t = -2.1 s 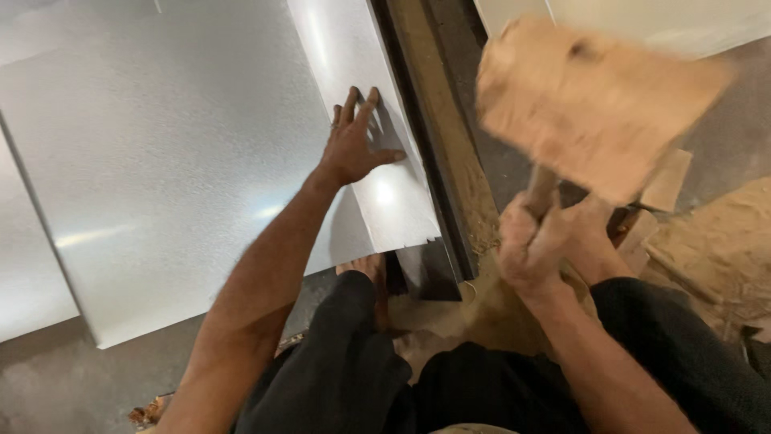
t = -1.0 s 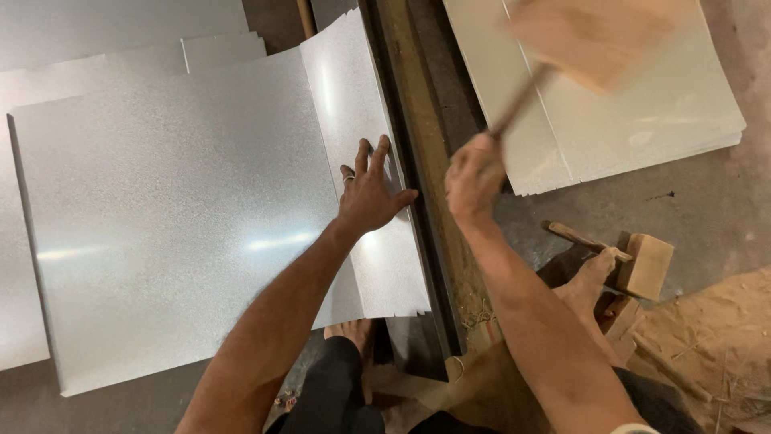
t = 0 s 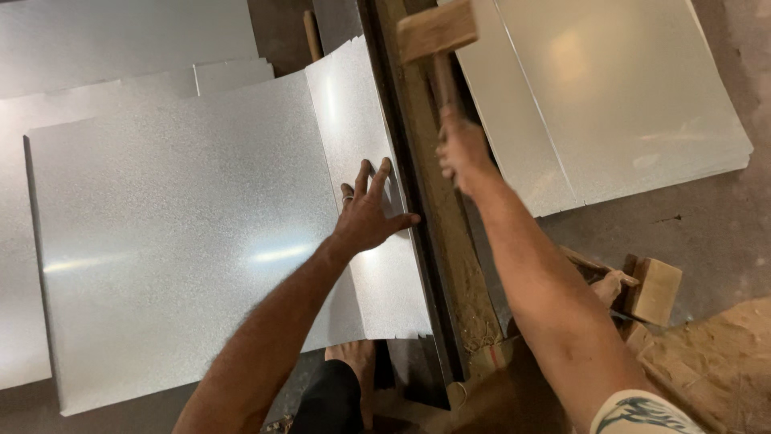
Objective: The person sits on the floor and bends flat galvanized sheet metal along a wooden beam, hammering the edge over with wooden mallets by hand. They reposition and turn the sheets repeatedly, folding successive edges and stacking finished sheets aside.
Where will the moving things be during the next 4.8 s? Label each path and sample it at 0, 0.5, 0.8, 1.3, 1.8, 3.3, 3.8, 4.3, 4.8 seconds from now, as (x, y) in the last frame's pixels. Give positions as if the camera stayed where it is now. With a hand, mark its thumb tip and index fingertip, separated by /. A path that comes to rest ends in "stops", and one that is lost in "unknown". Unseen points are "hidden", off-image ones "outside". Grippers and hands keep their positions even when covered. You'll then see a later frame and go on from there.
wooden mallet: (440, 48) (634, 127) (642, 165) (481, 180) (503, 132) (636, 283) (510, 281) (465, 246) (585, 226)
creased galvanized metal sheet: (223, 229) (218, 227) (219, 229) (223, 236) (224, 229) (234, 211) (243, 215) (249, 221) (240, 219)
left hand: (417, 228)/(385, 159) (404, 236)/(383, 161) (404, 236)/(382, 161) (401, 235)/(381, 160) (400, 236)/(383, 161) (401, 286)/(386, 205) (390, 283)/(376, 203) (391, 286)/(375, 202) (397, 277)/(371, 198)
right hand: (461, 104)/(450, 132) (509, 201)/(496, 213) (517, 246)/(505, 265) (494, 242)/(481, 264) (481, 194)/(466, 213) (536, 318)/(515, 327) (504, 351)/(495, 366) (484, 319)/(479, 330) (518, 264)/(497, 279)

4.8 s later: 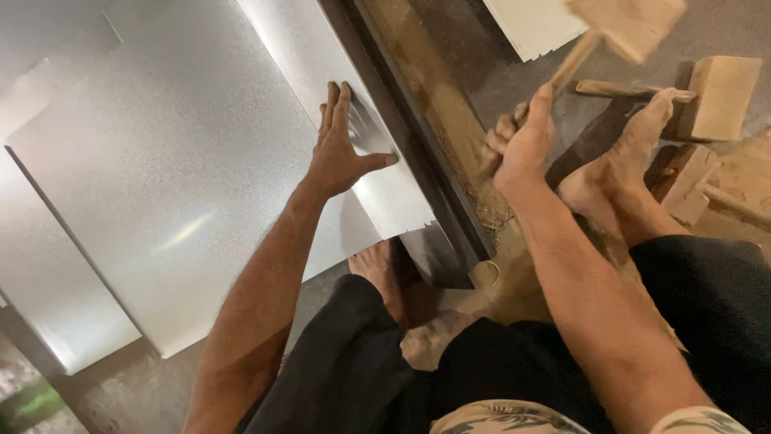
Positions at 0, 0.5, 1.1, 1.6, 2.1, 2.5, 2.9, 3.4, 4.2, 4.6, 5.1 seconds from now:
wooden mallet: (612, 24) outside outside outside hidden hidden hidden (519, 188) stops
wooden mallet: (705, 96) (705, 96) (705, 96) (705, 96) (705, 96) (705, 96) (705, 96) (705, 96) (705, 96) (706, 100) (638, 148)
creased galvanized metal sheet: (211, 151) (206, 160) (211, 157) (231, 162) (260, 140) (246, 151) (214, 167) (75, 184) outside (507, 27) (532, 58)
left hand: (397, 164)/(342, 84) (397, 161)/(340, 82) (397, 156)/(342, 81) (380, 171)/(334, 123) (182, 317)/(181, 330) (147, 320)/(172, 325) (157, 290)/(177, 289) outside (392, 114)/(390, 74) (379, 104)/(386, 80) (385, 94)/(386, 65)
right hand: (530, 105)/(508, 132) (439, 36)/(438, 72) outside (455, 53)/(472, 47) (448, 173)/(460, 146) (417, 166)/(420, 134) (422, 180)/(418, 152) (408, 206)/(398, 182) (478, 166)/(486, 195) (639, 77)/(655, 75) (598, 211)/(621, 199)

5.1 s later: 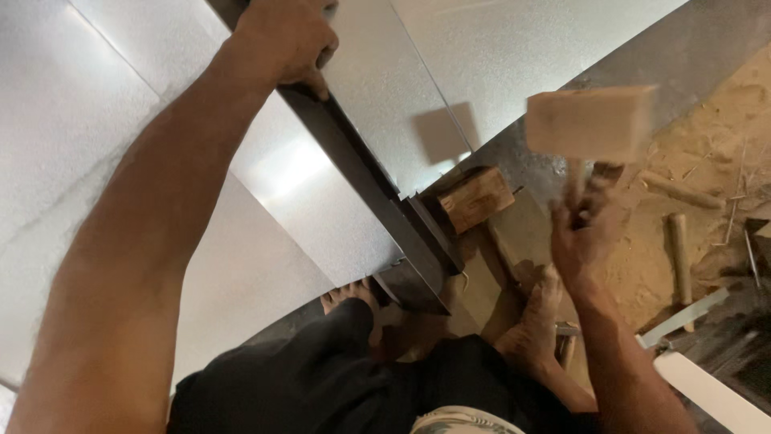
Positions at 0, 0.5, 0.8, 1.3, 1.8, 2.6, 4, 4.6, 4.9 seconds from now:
wooden mallet: (587, 139) (442, 177) (431, 128) (447, 172) (475, 126) (418, 138) (405, 89) (420, 87) (407, 29)
creased galvanized metal sheet: (482, 54) (500, 58) (504, 61) (494, 76) (503, 21) (501, 49) (492, 67) (494, 43) (502, 44)
left hand: (324, 102)/(319, 67) (348, 94)/(332, 74) (351, 94)/(334, 75) (346, 92)/(330, 76) (319, 65)/(307, 36) (321, 78)/(309, 31) (299, 63)/(292, 33) (367, 170)/(357, 101) (368, 164)/(362, 114)
right hand: (556, 206)/(576, 193) (458, 235)/(469, 228) (446, 195)/(456, 190) (465, 217)/(472, 218) (459, 175)/(460, 184) (443, 189)/(455, 199) (392, 189)/(414, 176) (394, 183)/(418, 175) (425, 107)/(429, 115)

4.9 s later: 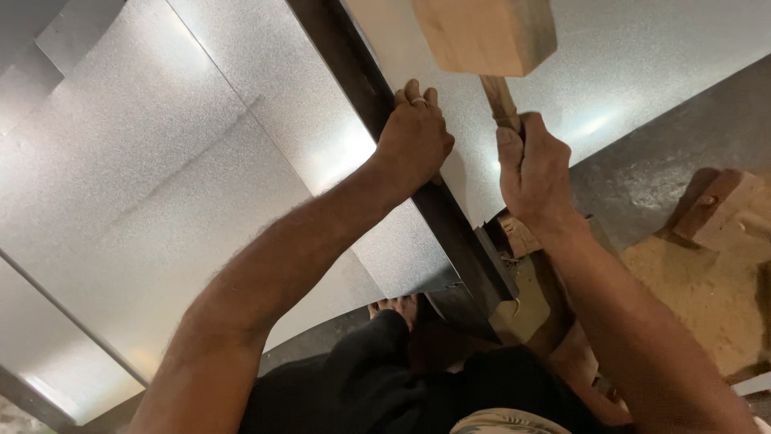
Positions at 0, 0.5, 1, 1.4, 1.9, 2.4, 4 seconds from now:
wooden mallet: (488, 48) outside outside outside outside (553, 110) hidden
creased galvanized metal sheet: (590, 66) (573, 19) outside outside outside outside outside
creased galvanized metal sheet: (175, 199) (175, 199) (175, 199) (175, 199) (175, 199) (175, 199) (236, 183)
left hand: (429, 180)/(428, 130) (434, 156)/(435, 133) (415, 160)/(429, 126) (425, 154)/(432, 121) (419, 157)/(422, 152) (434, 174)/(424, 136) (230, 336)/(250, 326)
right hand: (499, 132)/(501, 138) (450, 66)/(463, 80) outside/(416, 10) outside (436, 57)/(453, 73) (513, 183)/(516, 198) (498, 207)/(513, 197)

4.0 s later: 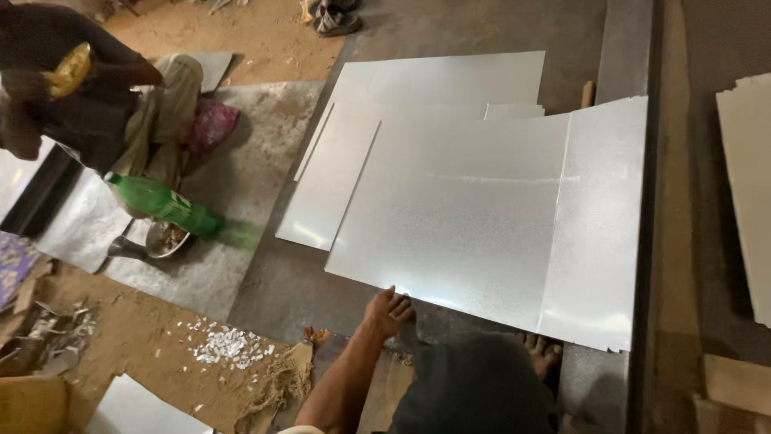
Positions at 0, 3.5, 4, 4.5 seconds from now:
wooden mallet: hidden (674, 382) (729, 283) (694, 319)
creased galvanized metal sheet: (488, 223) hidden hidden outside
right hand: (667, 400)/(685, 410) (682, 428)/outside (699, 334)/(704, 349) (700, 378)/(706, 392)

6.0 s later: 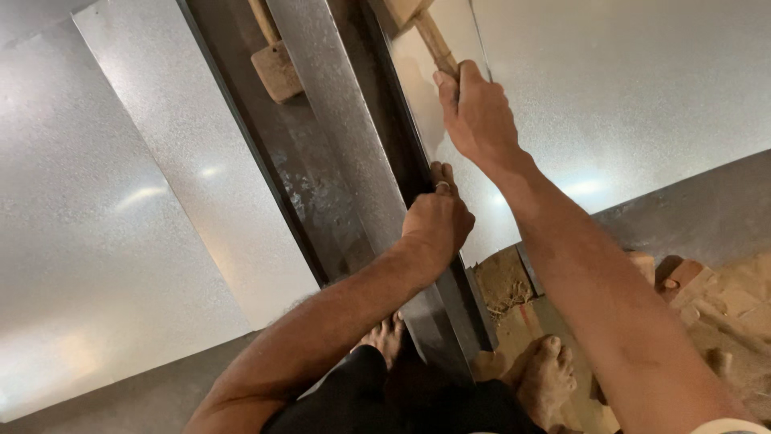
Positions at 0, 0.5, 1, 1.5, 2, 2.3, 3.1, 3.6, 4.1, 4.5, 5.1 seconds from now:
wooden mallet: (416, 14) outside outside (503, 103) (617, 195) (711, 114) (670, 293) stops
creased galvanized metal sheet: (590, 84) (593, 55) (590, 53) (626, 97) (721, 67) outside (515, 243) stops
creased galvanized metal sheet: (108, 205) (108, 205) (108, 205) (108, 205) (108, 205) (108, 205) (127, 281) (142, 293) (168, 279) (276, 217) (260, 229)
left hand: (435, 221)/(444, 193) (435, 218)/(447, 199) (431, 221)/(445, 203) (451, 227)/(445, 195) (475, 198)/(462, 156) (529, 190)/(527, 145) (270, 311)/(286, 292) (254, 314)/(271, 318) (334, 334)/(353, 345) (175, 327)/(166, 320) (170, 351)/(135, 362)
right hand: (446, 73)/(455, 88) (427, 2)/(430, 21) (432, 2)/(438, 35) (490, 183)/(497, 203) (520, 230)/(525, 230) (600, 170)/(599, 174) (370, 279)/(359, 280) (324, 240)/(316, 244) (338, 249)/(351, 259) (493, 239)/(512, 229) (479, 290)/(497, 265)

